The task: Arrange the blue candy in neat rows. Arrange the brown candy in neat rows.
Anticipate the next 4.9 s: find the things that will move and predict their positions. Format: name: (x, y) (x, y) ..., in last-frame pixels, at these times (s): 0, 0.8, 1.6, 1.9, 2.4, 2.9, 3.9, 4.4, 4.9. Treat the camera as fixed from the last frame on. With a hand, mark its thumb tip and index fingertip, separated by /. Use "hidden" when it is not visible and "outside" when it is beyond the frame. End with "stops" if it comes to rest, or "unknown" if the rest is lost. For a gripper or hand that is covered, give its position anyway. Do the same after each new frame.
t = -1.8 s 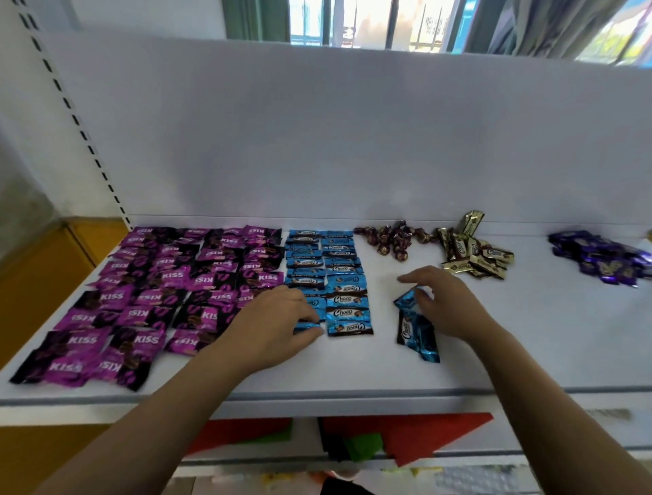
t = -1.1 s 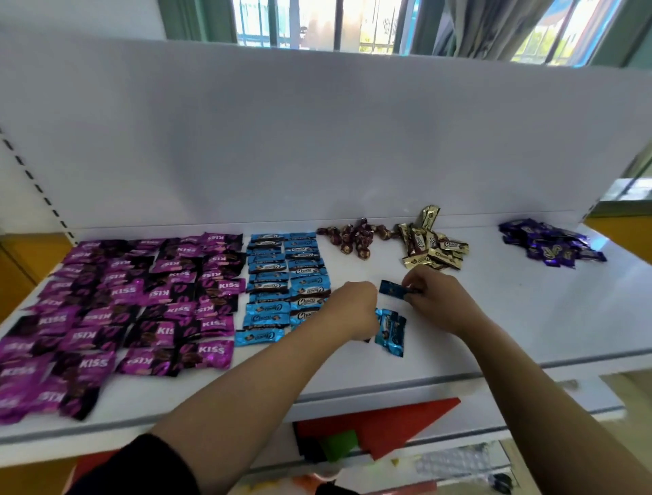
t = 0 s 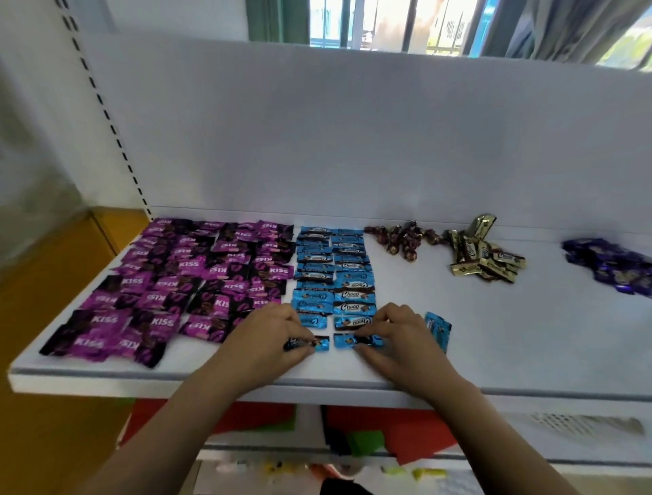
blue Choco candy bar: (431, 325) (439, 336) (405, 332) (308, 351) (313, 350) (320, 352) (293, 367) stops
blue Choco candy bar: (441, 333) (464, 330) (442, 313) (365, 353) (350, 354) (355, 358) (348, 363) stops
left hand: (318, 345)/(320, 329) (455, 335)/(425, 316) (408, 339)/(413, 328) (314, 355)/(323, 340) (317, 347)/(323, 309) (316, 339)/(326, 298) (364, 232)/(375, 220) (394, 240)/(398, 240) (402, 250)/(400, 247)
right hand: (354, 344)/(352, 326) (460, 332)/(463, 338) (448, 314)/(440, 301) (373, 353)/(367, 346) (354, 347)/(346, 313) (362, 324)/(359, 290) (429, 224)/(418, 212) (411, 241)/(400, 234) (423, 243)/(421, 243)

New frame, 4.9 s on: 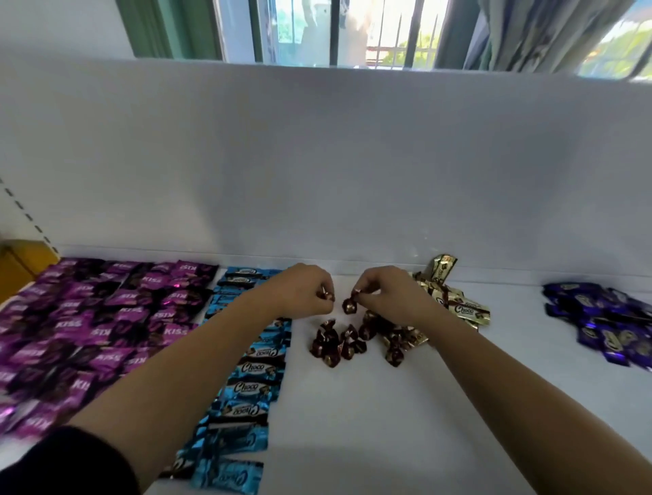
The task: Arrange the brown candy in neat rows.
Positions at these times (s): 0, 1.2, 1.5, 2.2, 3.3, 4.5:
brown twist-wrapped candy: (325, 294) (323, 269) stops
brown twist-wrapped candy: (350, 304) (342, 271) stops
brown twist-wrapped candy: (328, 334) (328, 334) (326, 326) (321, 280) stops
brown twist-wrapped candy: hidden (369, 317) (359, 291) (340, 282) stops
brown twist-wrapped candy: (318, 347) (318, 347) (318, 347) (318, 347) (316, 299) (324, 291)
brown twist-wrapped candy: hidden hidden hidden (361, 328) (348, 298) (339, 293)
left hand: (332, 304)/(333, 297) (322, 331)/(341, 314) (332, 332)/(333, 323) (325, 284)/(318, 280) (324, 311)/(319, 300) (345, 344)/(357, 337)
right hand: (358, 296)/(354, 296) (374, 317)/(364, 306) (359, 294)/(347, 285) (341, 284)/(349, 276) (343, 303)/(351, 293) (388, 328)/(377, 319)

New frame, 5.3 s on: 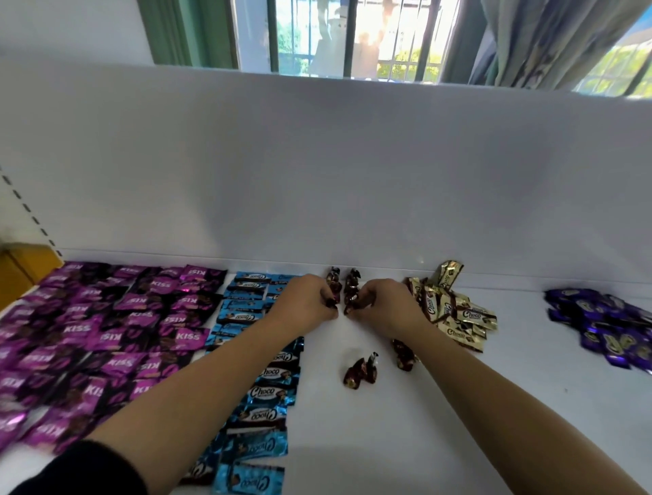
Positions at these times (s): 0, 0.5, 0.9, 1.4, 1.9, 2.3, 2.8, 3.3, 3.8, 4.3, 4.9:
brown twist-wrapped candy: (354, 376) (354, 376) (354, 366) (330, 316) (330, 318) (330, 318) (330, 318) (330, 318) (330, 318) (330, 318) hidden
brown twist-wrapped candy: (405, 360) (405, 360) (403, 357) (352, 315) (348, 320) (348, 320) (348, 320) (348, 320) (348, 320) (348, 320) hidden
brown twist-wrapped candy: (370, 369) (370, 369) (370, 369) (370, 369) (370, 369) (358, 361) (325, 327) (326, 331) stops
brown twist-wrapped candy: hidden (399, 342) (399, 342) (399, 342) (399, 342) (387, 341) (358, 327) (352, 333) stops
left hand: (339, 313)/(333, 303) (334, 310)/(322, 298) (359, 383)/(355, 366) (333, 325)/(328, 318) (338, 333)/(328, 324) (363, 369)/(355, 365) (331, 334)/(325, 323) (317, 287)/(323, 284) (326, 293)/(339, 284) (329, 332)/(318, 335) (328, 288)/(331, 286)
right hand: (347, 313)/(359, 308) (377, 293)/(385, 300) (397, 371)/(394, 355) (349, 321)/(360, 320) (389, 318)/(381, 305) (393, 339)/(382, 336) (344, 338)/(355, 321) (369, 289)/(357, 291) (366, 294)/(353, 288) (347, 336)/(350, 327) (417, 309)/(412, 292)

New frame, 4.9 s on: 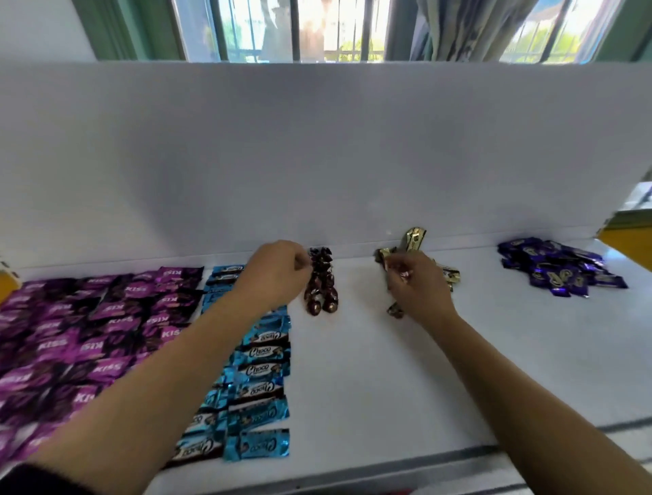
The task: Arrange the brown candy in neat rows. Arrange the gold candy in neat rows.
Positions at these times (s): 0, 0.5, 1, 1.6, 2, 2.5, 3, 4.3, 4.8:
pile of gold Choco candy bars: (418, 267) (419, 283) (455, 330) (455, 349) stops
gold Choco candy bar: hidden hidden hidden (421, 297) (396, 286) (369, 264) (364, 256) stops
gold Choco candy bar: hidden hidden hidden hidden (445, 303) (418, 269) (393, 254) (399, 254) (399, 254)
gold Choco candy bar: hidden hidden hidden hidden hidden hidden hidden (409, 316) (389, 296)
gold Choco candy bar: hidden hidden hidden hidden hidden hidden hidden (432, 313) (417, 289)
left hand: (307, 264)/(310, 263) (399, 263)/(395, 261) (428, 302)/(424, 291) (421, 298)/(420, 290) (393, 280)/(390, 276) (373, 278)/(372, 268) (379, 273)/(368, 255) (412, 323)/(407, 321) (386, 285)/(381, 277)
right hand: (391, 272)/(385, 258) (413, 263)/(401, 252) (445, 310)/(421, 290) (452, 305)/(438, 299) (450, 304)/(435, 298) (422, 274)/(413, 268) (412, 272)/(391, 257) (446, 305)/(441, 298) (428, 271)/(422, 268)

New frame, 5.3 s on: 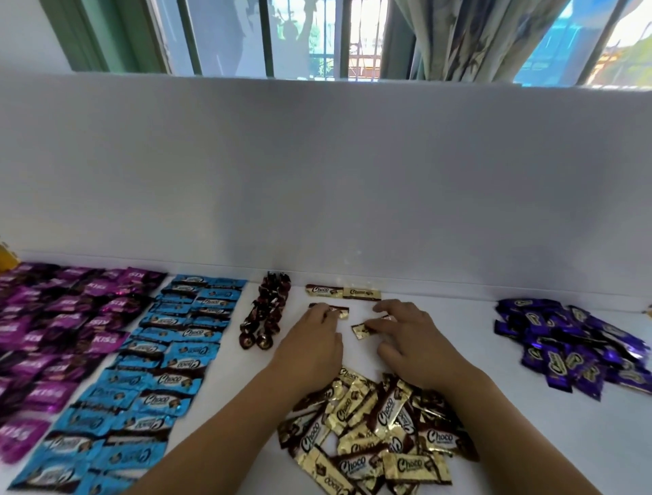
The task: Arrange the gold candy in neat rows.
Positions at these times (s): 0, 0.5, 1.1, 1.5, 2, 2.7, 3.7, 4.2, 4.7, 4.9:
gold Choco candy bar: (371, 328) (361, 306) stops
gold Choco candy bar: hidden hidden (348, 373) (349, 377) (335, 343) (325, 316) (319, 310) stops
gold Choco candy bar: hidden hidden (387, 402) (386, 392) (370, 316) (360, 320) stops
gold Choco candy bar: hidden hidden hidden hidden hidden (347, 403) (347, 403) (319, 376) (324, 332) (322, 327)
gold Choco candy bar: hidden hidden hidden hidden hidden hidden hidden (356, 356) (358, 333) (356, 327)
left hand: (340, 328)/(336, 303) (340, 328)/(327, 297) (336, 330)/(341, 315) (340, 381)/(343, 365) (335, 354)/(333, 340) (343, 341)/(332, 305) (336, 358)/(345, 343) (308, 371)/(316, 362) (332, 346)/(327, 330) (334, 346)/(334, 323)
right hand: (382, 342)/(363, 323) (374, 336)/(357, 307) (381, 322)/(367, 315) (385, 402)/(375, 393) (380, 351)/(367, 337) (368, 337)/(358, 312) (366, 354)/(350, 346) (365, 356)/(368, 353) (372, 352)/(359, 340) (372, 353)/(358, 330)

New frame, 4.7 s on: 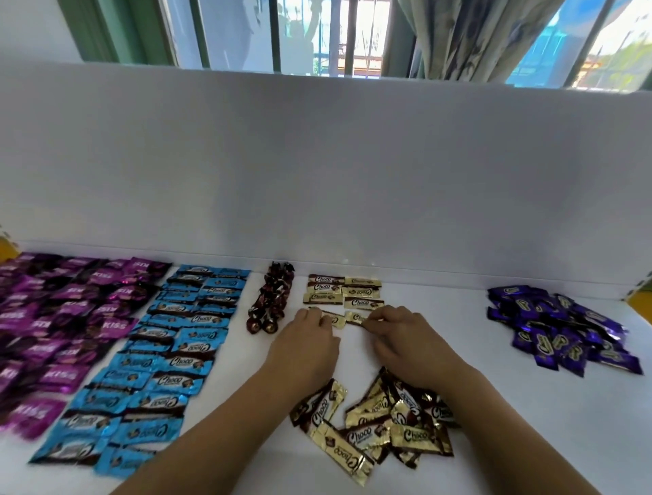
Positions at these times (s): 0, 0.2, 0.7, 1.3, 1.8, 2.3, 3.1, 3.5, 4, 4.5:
gold Choco candy bar: (324, 405) (324, 405) (324, 405) (326, 403) (333, 344) (326, 336) (321, 321) stops
gold Choco candy bar: hidden hidden (376, 383) (377, 384) (367, 334) (362, 329) stops
gold Choco candy bar: (304, 408) (304, 408) (304, 408) (304, 408) (304, 408) (304, 408) (320, 402) (317, 377) (325, 346) (323, 340)
gold Choco candy bar: hidden hidden hidden hidden (393, 394) (393, 394) (393, 394) (400, 397) (410, 401) (363, 346)
left hand: (336, 331)/(330, 317) (338, 330)/(337, 310) (340, 332)/(334, 305) (339, 391)/(337, 379) (328, 329)/(327, 318) (340, 359)/(340, 326) (328, 405)/(339, 376) (316, 367)/(324, 357) (324, 337)/(334, 329) (320, 339)/(324, 332)
right hand: (375, 335)/(361, 326) (375, 335)/(359, 316) (376, 331)/(359, 314) (396, 369)/(384, 369) (383, 324)/(382, 318) (378, 345)/(362, 326) (395, 390)/(381, 369) (394, 401)/(383, 370) (406, 379)/(405, 375) (376, 338)/(387, 337)

